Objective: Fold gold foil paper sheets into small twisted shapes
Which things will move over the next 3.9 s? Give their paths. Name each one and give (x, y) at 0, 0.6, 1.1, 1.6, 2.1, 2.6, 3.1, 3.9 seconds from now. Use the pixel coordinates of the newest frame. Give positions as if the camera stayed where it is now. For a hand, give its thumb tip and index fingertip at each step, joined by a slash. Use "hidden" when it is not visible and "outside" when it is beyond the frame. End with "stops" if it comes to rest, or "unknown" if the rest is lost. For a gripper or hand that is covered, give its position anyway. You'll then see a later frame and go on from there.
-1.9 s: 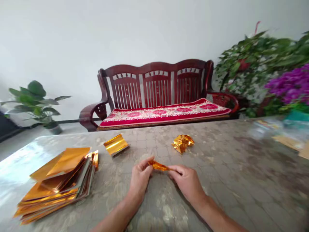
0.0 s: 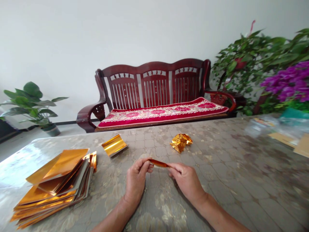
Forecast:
small folded gold foil piece: (159, 163) (159, 165) (160, 167) (158, 166) (159, 164) (160, 166) (162, 168) (162, 169)
left hand: (149, 161)/(151, 159) (151, 161)/(154, 161) (150, 162)/(152, 161) (151, 160)/(148, 158) (150, 161)/(149, 158) (152, 164)/(152, 161) (155, 167)/(153, 166) (157, 168)/(154, 167)
right hand: (170, 168)/(164, 165) (171, 169)/(164, 168) (171, 170)/(165, 173) (170, 170)/(164, 170) stops

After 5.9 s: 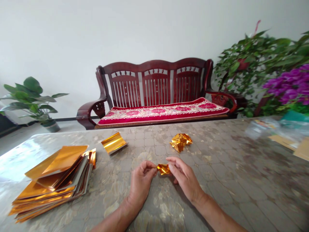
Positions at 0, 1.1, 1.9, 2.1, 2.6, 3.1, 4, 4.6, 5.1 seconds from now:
small folded gold foil piece: (164, 169) (165, 167) (164, 168) (164, 166) (162, 168) (162, 170) (164, 172) (164, 175) (164, 177)
left hand: (157, 168)/(156, 170) (156, 167)/(153, 167) (157, 166)/(154, 167) (155, 164)/(151, 165) (158, 167)/(153, 168) (158, 169)/(154, 170) (161, 173)/(158, 174) (162, 176)/(159, 176) (163, 177)/(162, 178)
right hand: (170, 165)/(166, 162) (174, 170)/(170, 161) (169, 175)/(165, 171) (171, 171)/(172, 158) (169, 170)/(168, 169) (169, 171)/(168, 173) (168, 172)/(168, 174) (167, 173)/(167, 176) (167, 174)/(165, 177)

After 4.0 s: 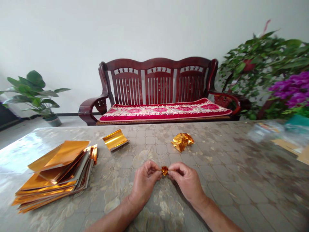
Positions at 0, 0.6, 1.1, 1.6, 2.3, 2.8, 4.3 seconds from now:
small folded gold foil piece: (165, 171) (165, 174) (165, 176) (164, 167) (164, 168) (164, 167) (163, 160)
left hand: (162, 172)/(159, 172) (162, 175)/(160, 175) (164, 175)/(163, 176) (157, 166)/(154, 166) (157, 168)/(159, 167) (156, 166)/(159, 168) (158, 163)/(156, 154)
right hand: (169, 171)/(169, 173) (168, 172)/(168, 175) (168, 173)/(166, 176) (170, 168)/(168, 167) (170, 169)/(167, 165) (170, 168)/(167, 159) (171, 164)/(169, 156)

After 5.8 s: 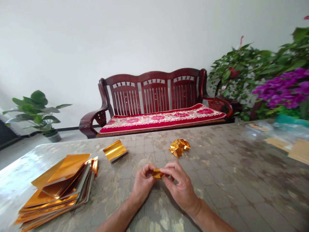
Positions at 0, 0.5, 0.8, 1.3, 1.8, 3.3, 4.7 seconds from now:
small folded gold foil piece: (157, 173) (159, 172) (159, 172) (159, 173) (159, 174) (163, 178) (159, 172)
left hand: (159, 177)/(156, 173) (150, 174)/(150, 162) (156, 178)/(155, 174) (158, 176)/(158, 177) (158, 175)/(157, 177) (158, 178)/(158, 183) (151, 176)/(154, 182)
right hand: (165, 176)/(160, 172) (166, 173)/(161, 173) (166, 172)/(161, 173) (165, 175)/(159, 175) (164, 177)/(161, 177) (165, 177)/(165, 182) (172, 176)/(165, 174)

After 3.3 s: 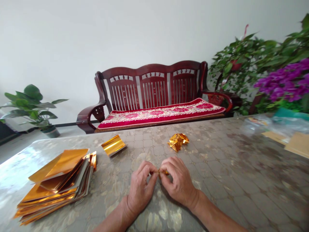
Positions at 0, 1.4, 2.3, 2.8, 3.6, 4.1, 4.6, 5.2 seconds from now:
small folded gold foil piece: (162, 171) (158, 166) (162, 168) (161, 168) (149, 170) (149, 170) (157, 167) (157, 167)
left hand: (157, 172)/(157, 177) (150, 170)/(152, 175) (157, 179)/(163, 179) (160, 181)/(164, 182) (133, 155)/(137, 157) (141, 162)/(143, 158) (152, 168)/(151, 158) (154, 166)/(154, 166)
right hand: (163, 171)/(164, 175) (170, 169)/(163, 168) (167, 161)/(163, 160) (167, 163)/(164, 161) (164, 171)/(161, 164) (159, 173)/(155, 162) (164, 169)/(157, 162) (164, 169)/(157, 162)

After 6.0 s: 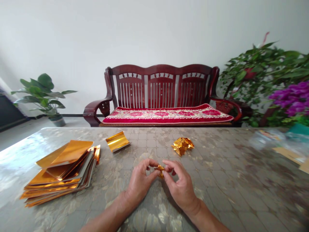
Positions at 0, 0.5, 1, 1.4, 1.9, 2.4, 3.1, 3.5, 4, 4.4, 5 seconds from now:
small folded gold foil piece: (161, 171) (162, 173) (160, 172) (161, 172) (161, 173) (154, 160) (159, 167) (163, 169) (164, 171) (162, 169) (158, 167)
left hand: (158, 169)/(158, 168) (158, 170)/(161, 169) (158, 169)/(160, 169) (158, 171)/(163, 172) (156, 169)/(161, 172) (148, 155)/(148, 156) (155, 163)/(157, 164) (157, 167)/(160, 169) (160, 170)/(161, 173) (159, 167)/(157, 169) (157, 166)/(155, 168)
right hand: (167, 170)/(163, 163) (166, 171)/(164, 167) (166, 170)/(163, 168) (166, 170)/(165, 174) (166, 168)/(163, 172) (166, 171)/(165, 161) (165, 165)/(162, 165) (168, 166)/(164, 169) (169, 168)/(166, 172) (168, 164)/(165, 161) (164, 170)/(163, 174)

